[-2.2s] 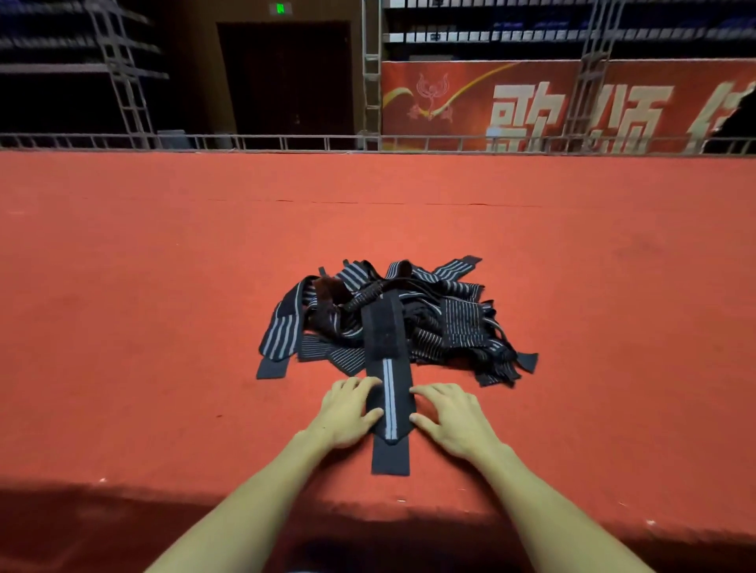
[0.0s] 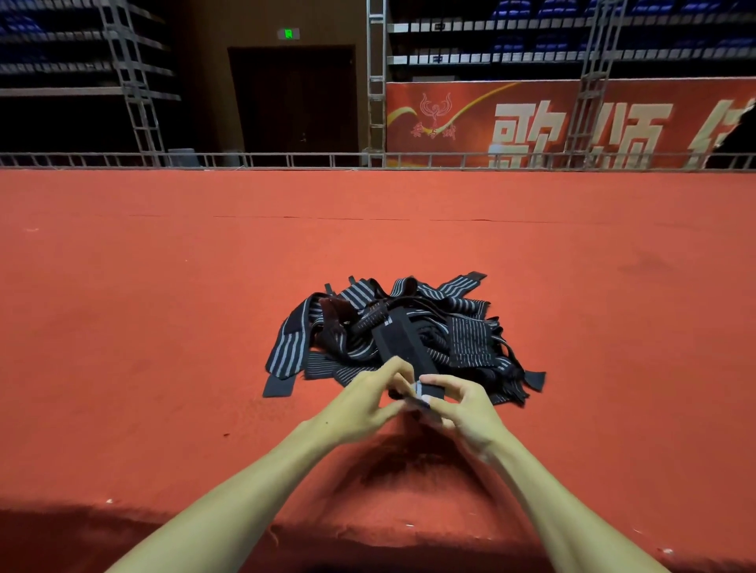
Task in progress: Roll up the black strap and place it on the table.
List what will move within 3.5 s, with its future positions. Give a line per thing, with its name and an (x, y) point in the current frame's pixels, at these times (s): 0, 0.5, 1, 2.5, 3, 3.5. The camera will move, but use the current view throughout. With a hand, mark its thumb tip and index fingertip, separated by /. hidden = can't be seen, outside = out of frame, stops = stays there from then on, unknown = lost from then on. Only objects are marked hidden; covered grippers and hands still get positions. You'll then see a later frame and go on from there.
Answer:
black strap with double grey center stripe: (408, 354) (418, 341) (430, 326) hidden (443, 423) (423, 432)

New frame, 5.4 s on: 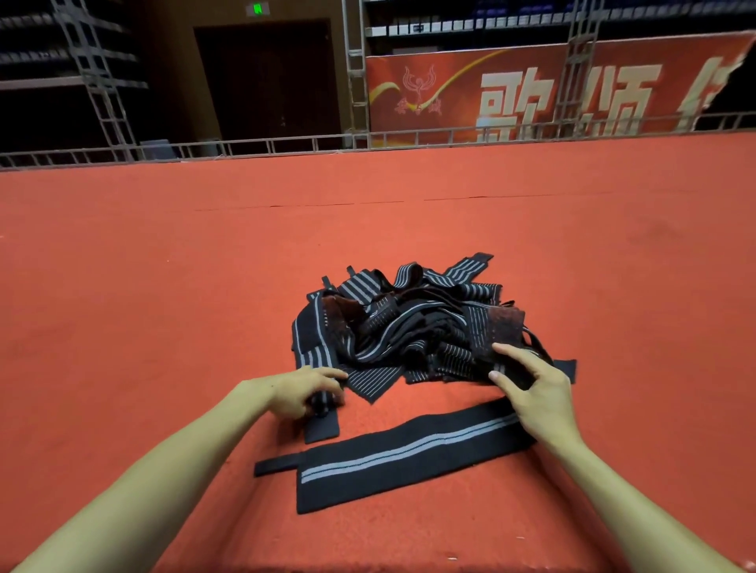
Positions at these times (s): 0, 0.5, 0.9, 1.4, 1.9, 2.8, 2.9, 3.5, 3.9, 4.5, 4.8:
black strap with double grey center stripe: hidden (433, 441) (449, 443) (478, 390) (538, 259) (535, 236) (547, 254) (538, 273) (547, 280) hidden hidden
black strap with four grey stripes: hidden hidden hidden (379, 298) (408, 247) (478, 240) (498, 249) (502, 276) (508, 266) (516, 259) (527, 252)

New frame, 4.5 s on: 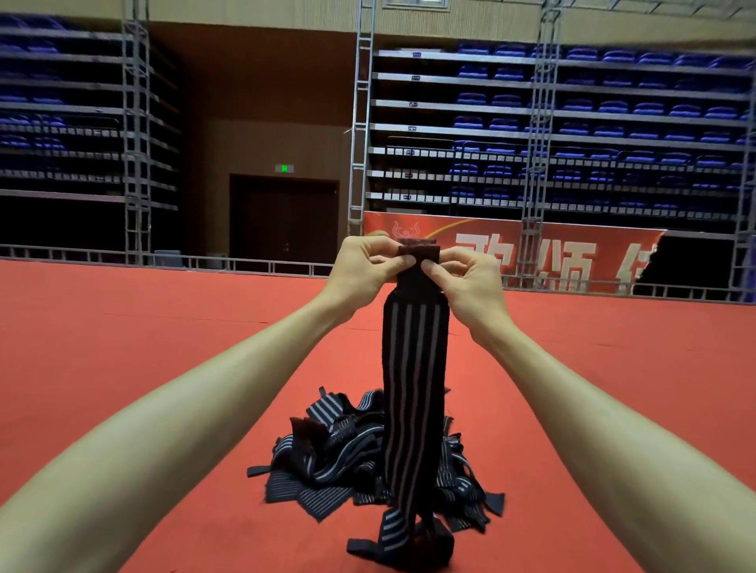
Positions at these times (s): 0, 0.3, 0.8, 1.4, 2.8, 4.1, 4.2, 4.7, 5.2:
black strap with four grey stripes: (412, 396) (417, 392) (414, 394) (411, 397) (404, 373) (390, 481) (389, 483) (389, 497) (390, 498)
left hand: (409, 260)/(413, 257) (410, 248)/(409, 242) (407, 245)/(407, 236) (420, 340)/(402, 269) (377, 483)/(398, 409) (389, 569)/(384, 530) (390, 566)/(384, 533) outside/(397, 542) (373, 426)/(371, 415)
right hand: (423, 262)/(423, 263) (424, 250)/(425, 247) (422, 249)/(432, 248) (431, 272)/(433, 246) (436, 257)/(439, 231) (412, 381)/(413, 361) (409, 386)/(410, 366) (407, 412)/(406, 390) (390, 445)/(392, 421)

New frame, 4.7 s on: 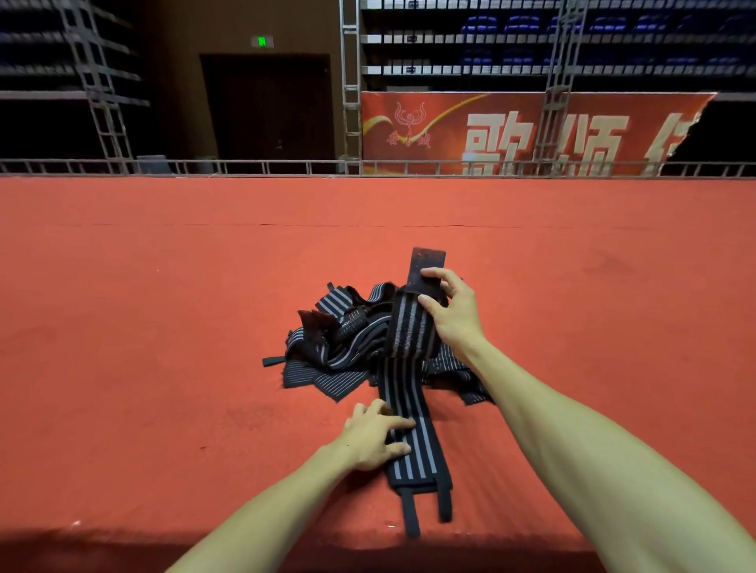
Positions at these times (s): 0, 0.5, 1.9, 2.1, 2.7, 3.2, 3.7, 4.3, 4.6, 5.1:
black strap with double grey center stripe: (442, 473) (442, 467) hidden hidden hidden hidden hidden hidden hidden (399, 271)
black strap with four grey stripes: (404, 378) (405, 379) (401, 347) (399, 345) (400, 347) (399, 337) (402, 330) (400, 319) stops
left hand: (412, 447)/(413, 415) (384, 313)/(382, 302) (388, 291)/(395, 285) (382, 294)/(395, 284) (392, 292)/(397, 287) (392, 283)/(398, 275) (393, 276)/(398, 276) (395, 277)/(397, 266) stops
right hand: (420, 297)/(419, 273) (403, 331)/(404, 307) (400, 296)/(408, 287) (401, 289)/(398, 280) (405, 295)/(397, 285) (397, 286)/(395, 279) (401, 281)/(398, 274) (403, 268)/(394, 271) (398, 274)/(398, 270) (397, 281)/(401, 266)

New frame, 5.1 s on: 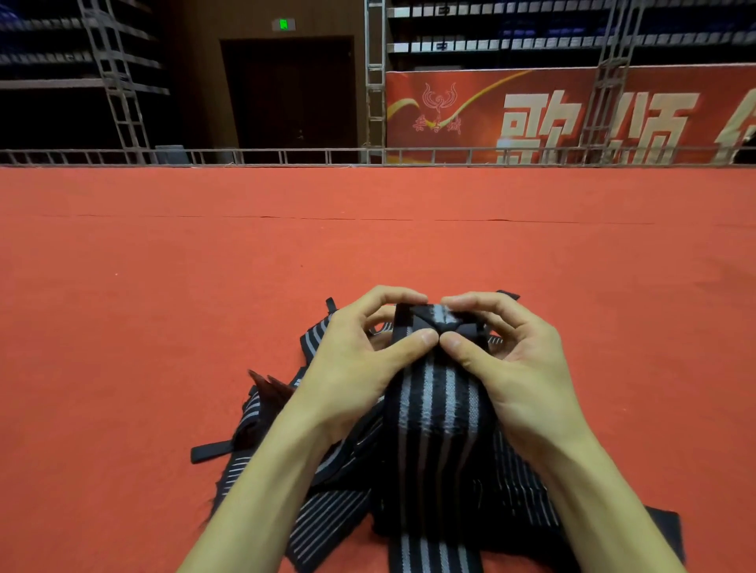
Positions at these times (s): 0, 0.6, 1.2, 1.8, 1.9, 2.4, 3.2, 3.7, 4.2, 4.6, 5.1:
left hand: (434, 333)/(433, 303) (428, 334)/(429, 273) (413, 338)/(425, 295) (440, 326)/(431, 285) (456, 338)/(436, 276) (446, 330)/(440, 288) (424, 331)/(428, 284) (416, 342)/(429, 304) (443, 323)/(438, 293) (439, 355)/(429, 285) (429, 325)/(429, 290)
right hand: (435, 337)/(445, 306) (434, 341)/(454, 285) (443, 324)/(444, 305) (442, 320)/(441, 281) (447, 320)/(452, 283) (452, 322)/(462, 283) (432, 328)/(449, 283) (470, 307)/(458, 305) (447, 344)/(482, 313) (442, 344)/(455, 292) (430, 339)/(447, 286)

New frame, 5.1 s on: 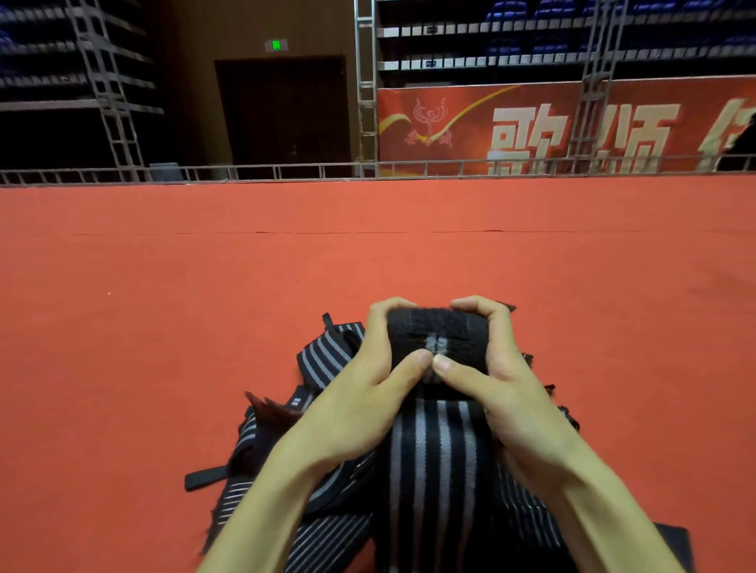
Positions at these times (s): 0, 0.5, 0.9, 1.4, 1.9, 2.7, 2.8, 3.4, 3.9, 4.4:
black strap with double grey center stripe: (437, 337) (428, 341) (444, 339) (444, 340) (426, 343) (444, 340) (440, 342) (433, 343) (440, 350) (434, 354)
black strap with four grey stripes: (433, 449) (429, 452) (428, 444) (432, 448) (418, 452) (436, 437) (433, 434) (434, 432) (443, 396) hidden
left hand: (427, 343)/(426, 308) (421, 370)/(425, 318) (433, 350)/(427, 292) (438, 342)/(426, 294) (414, 358)/(409, 307) (426, 345)/(418, 306) (429, 346)/(418, 310) (416, 353)/(411, 324) (429, 382)/(426, 318) (422, 392)/(418, 321)
right hand: (428, 358)/(444, 304) (448, 323)/(439, 315) (442, 361)/(458, 311) (438, 376)/(449, 309) (427, 377)/(436, 311) (452, 374)/(452, 320) (439, 383)/(448, 320) (436, 377)/(449, 306) (457, 352)/(459, 318) (440, 399)/(451, 319)

